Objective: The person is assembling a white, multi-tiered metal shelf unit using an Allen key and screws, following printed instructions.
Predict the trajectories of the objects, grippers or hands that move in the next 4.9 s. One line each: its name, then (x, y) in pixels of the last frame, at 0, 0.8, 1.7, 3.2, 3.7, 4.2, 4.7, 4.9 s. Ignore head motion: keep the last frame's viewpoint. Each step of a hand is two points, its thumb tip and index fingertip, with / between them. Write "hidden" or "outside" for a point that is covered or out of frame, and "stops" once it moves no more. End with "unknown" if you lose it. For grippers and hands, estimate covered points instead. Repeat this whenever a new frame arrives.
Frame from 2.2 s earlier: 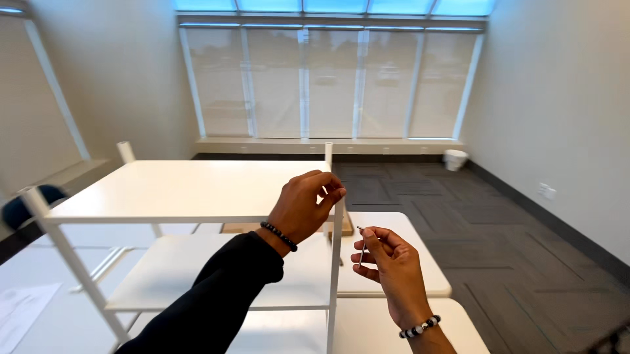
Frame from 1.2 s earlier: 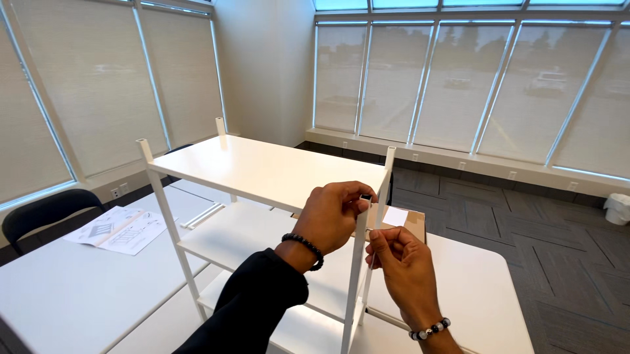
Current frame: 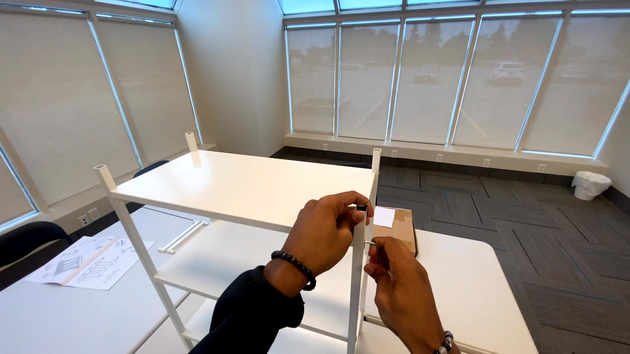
Allen key: (376, 246) (374, 246) (378, 244) (374, 273) (377, 252) (375, 264) (376, 250) (377, 250)
left hand: (351, 215)/(369, 224) (341, 228)/(361, 234) (352, 223)/(366, 231) (352, 221)/(366, 228) stops
right hand: (377, 267)/(367, 253) (376, 241)/(374, 241) (375, 247)/(388, 223) (374, 276)/(365, 267) (377, 256)/(375, 245) (380, 266)/(373, 254) (378, 259)/(377, 241) (379, 255)/(376, 243)

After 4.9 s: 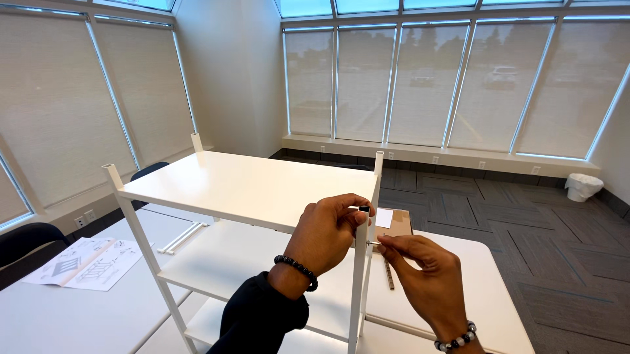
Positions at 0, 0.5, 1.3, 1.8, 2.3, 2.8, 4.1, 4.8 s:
Allen key: (381, 245) (381, 248) (380, 249) (391, 254) (377, 275) (350, 252) (361, 223) (361, 222)
left hand: (358, 215)/(371, 220) (359, 214)/(372, 220) (361, 216)/(375, 218) (364, 217)/(376, 211) (370, 286)/(378, 284) (346, 269)/(352, 259) (358, 230)/(361, 222) (357, 228)/(359, 220)
right hand: (382, 250)/(380, 238) (384, 258)/(384, 239) (385, 252)/(381, 241) (391, 251)/(392, 238) (380, 273)/(379, 264) (381, 256)/(378, 248) (371, 251)/(368, 247) (372, 258)/(370, 248)

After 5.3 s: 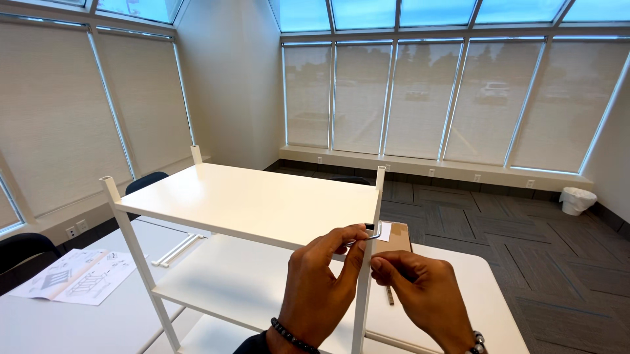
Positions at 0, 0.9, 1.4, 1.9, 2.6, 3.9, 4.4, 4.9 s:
Allen key: (368, 237) (397, 276) outside outside outside (431, 343) outside outside
small silver screw: (372, 263) (408, 276) outside outside outside stops
left hand: (363, 244)/(366, 235) (388, 284)/(395, 281) outside outside outside (427, 349)/(432, 350) (429, 322)/(437, 325) outside
right hand: (378, 263)/(371, 262) (410, 290)/(419, 288) outside outside outside outside/(433, 350) (438, 321)/(428, 317) outside/(477, 343)

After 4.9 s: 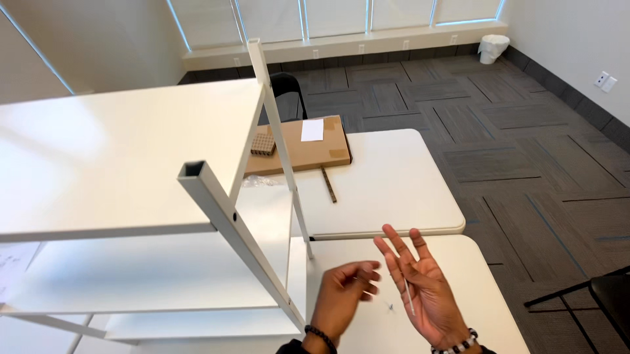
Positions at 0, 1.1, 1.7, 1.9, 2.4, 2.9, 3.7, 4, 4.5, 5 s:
Allen key: (408, 295) (363, 201) (298, 115) (295, 115) (289, 113) (290, 103) (287, 77) (282, 87) (289, 94) (284, 96)
left hand: (364, 258)/(372, 257) (207, 126)/(254, 109) (234, 1)/(247, 32) (265, 38)/(270, 45) (263, 65)/(261, 76) (250, 67)/(264, 65) (267, 65)/(268, 59) (256, 65)/(256, 62) (256, 68)/(257, 64) (251, 68)/(253, 63)
right hand: (400, 260)/(405, 233) (367, 187)/(355, 185) (296, 97)/(293, 104) (290, 92)/(288, 100) (282, 90)/(284, 102) (291, 120)/(281, 110) (295, 90)/(286, 71) (281, 91)/(282, 79) (286, 98)/(293, 92) (290, 84)/(286, 81)

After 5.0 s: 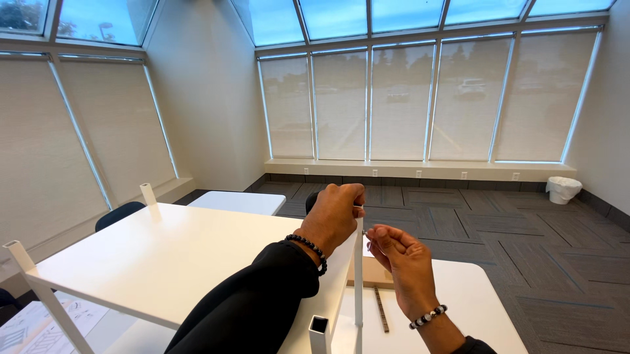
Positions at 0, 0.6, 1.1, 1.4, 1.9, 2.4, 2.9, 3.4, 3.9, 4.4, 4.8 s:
Allen key: (371, 238) (374, 218) (374, 234) (374, 216) (369, 244) (373, 215) (370, 241) (366, 229) (370, 229) (374, 233) (376, 252)
right hand: (378, 231)/(373, 226) (370, 231)/(370, 221) (370, 238)/(374, 227) (374, 231)/(372, 220) (371, 235)/(367, 228) (372, 224)/(370, 219) (369, 231)/(371, 224) (360, 230)/(362, 227) (364, 230)/(362, 226) stops

